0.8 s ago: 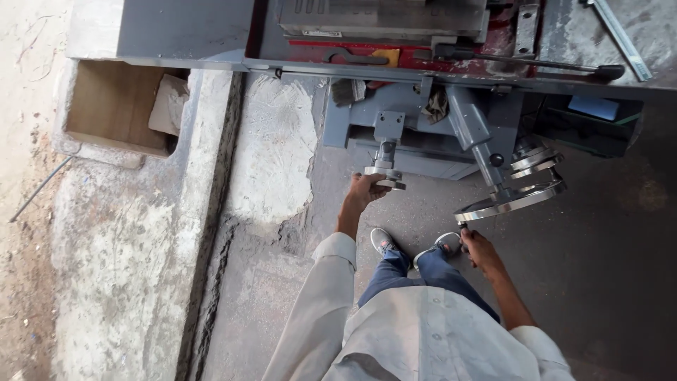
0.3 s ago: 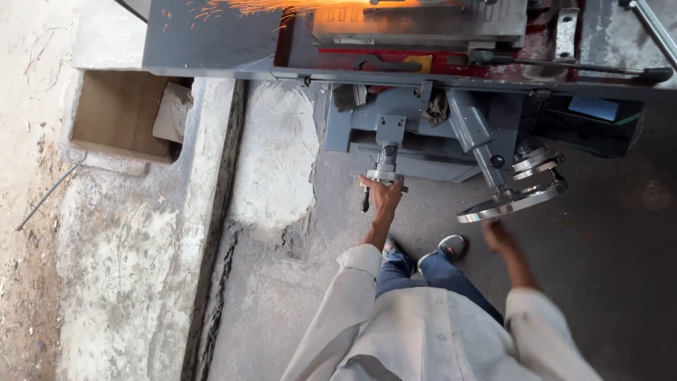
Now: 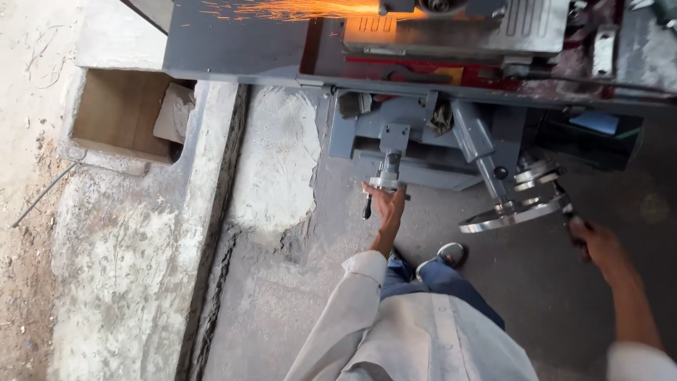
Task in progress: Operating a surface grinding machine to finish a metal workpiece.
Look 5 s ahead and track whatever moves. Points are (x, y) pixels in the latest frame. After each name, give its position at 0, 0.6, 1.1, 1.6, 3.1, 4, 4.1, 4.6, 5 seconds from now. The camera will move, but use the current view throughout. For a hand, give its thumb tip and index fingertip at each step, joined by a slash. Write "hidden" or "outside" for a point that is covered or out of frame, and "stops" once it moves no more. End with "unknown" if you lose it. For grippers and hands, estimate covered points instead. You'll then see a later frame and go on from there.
left hand: (402, 188)/(359, 187) (394, 188)/(374, 186) (390, 186)/(362, 184) (403, 192)/(361, 187) (400, 189)/(359, 185) (389, 189)/(359, 186) (395, 191)/(354, 187) (402, 195)/(359, 190) (389, 192)/(376, 192)
right hand: (558, 224)/(552, 237) (585, 216)/(577, 233) (514, 220)/(520, 229) (508, 229)/(507, 241) (479, 237)/(481, 253) (535, 217)/(536, 226) (561, 215)/(556, 229) (561, 228)/(554, 238) (478, 250)/(474, 265)

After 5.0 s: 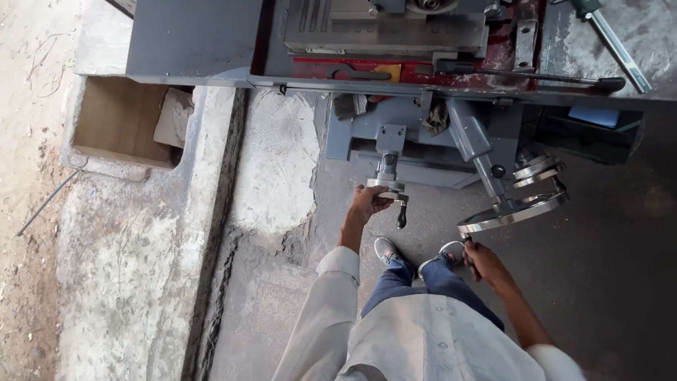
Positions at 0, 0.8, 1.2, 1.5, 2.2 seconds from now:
large chrome handwheel with crank handle: (512, 212) (510, 208) (509, 203) (512, 197) (508, 208)
left hand: (384, 186)/(372, 186) (395, 188)/(355, 184) (390, 184)/(359, 181) (379, 179)/(383, 182) (396, 186)/(353, 184)
right hand: (474, 241)/(471, 257) (553, 216)/(553, 221) (534, 226)/(518, 243) (550, 217)/(534, 234) (479, 238)/(475, 250)

